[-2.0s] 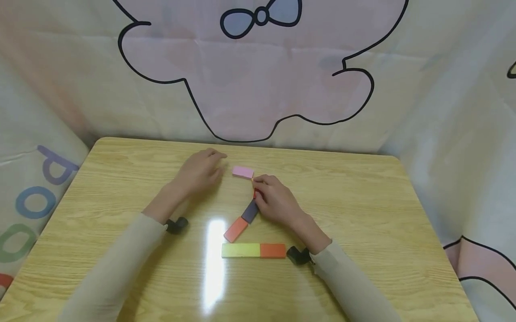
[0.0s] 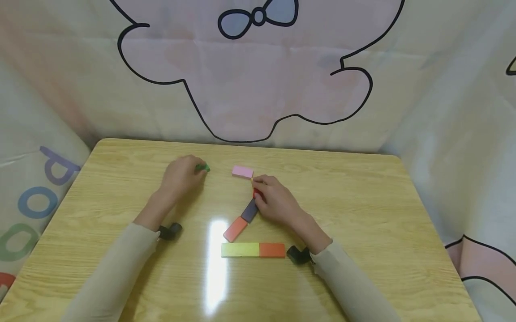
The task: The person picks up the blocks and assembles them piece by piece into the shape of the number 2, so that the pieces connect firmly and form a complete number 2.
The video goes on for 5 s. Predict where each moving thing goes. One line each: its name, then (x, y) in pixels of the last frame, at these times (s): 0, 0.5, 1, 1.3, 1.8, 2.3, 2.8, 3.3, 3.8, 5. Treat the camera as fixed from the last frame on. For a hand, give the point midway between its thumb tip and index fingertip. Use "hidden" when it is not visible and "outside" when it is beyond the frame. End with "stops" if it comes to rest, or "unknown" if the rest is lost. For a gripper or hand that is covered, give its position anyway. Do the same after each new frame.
small green block: (202, 167) (212, 171) (220, 172) (221, 172) (223, 173) stops
left hand: (208, 170) (219, 174) (227, 175) stops

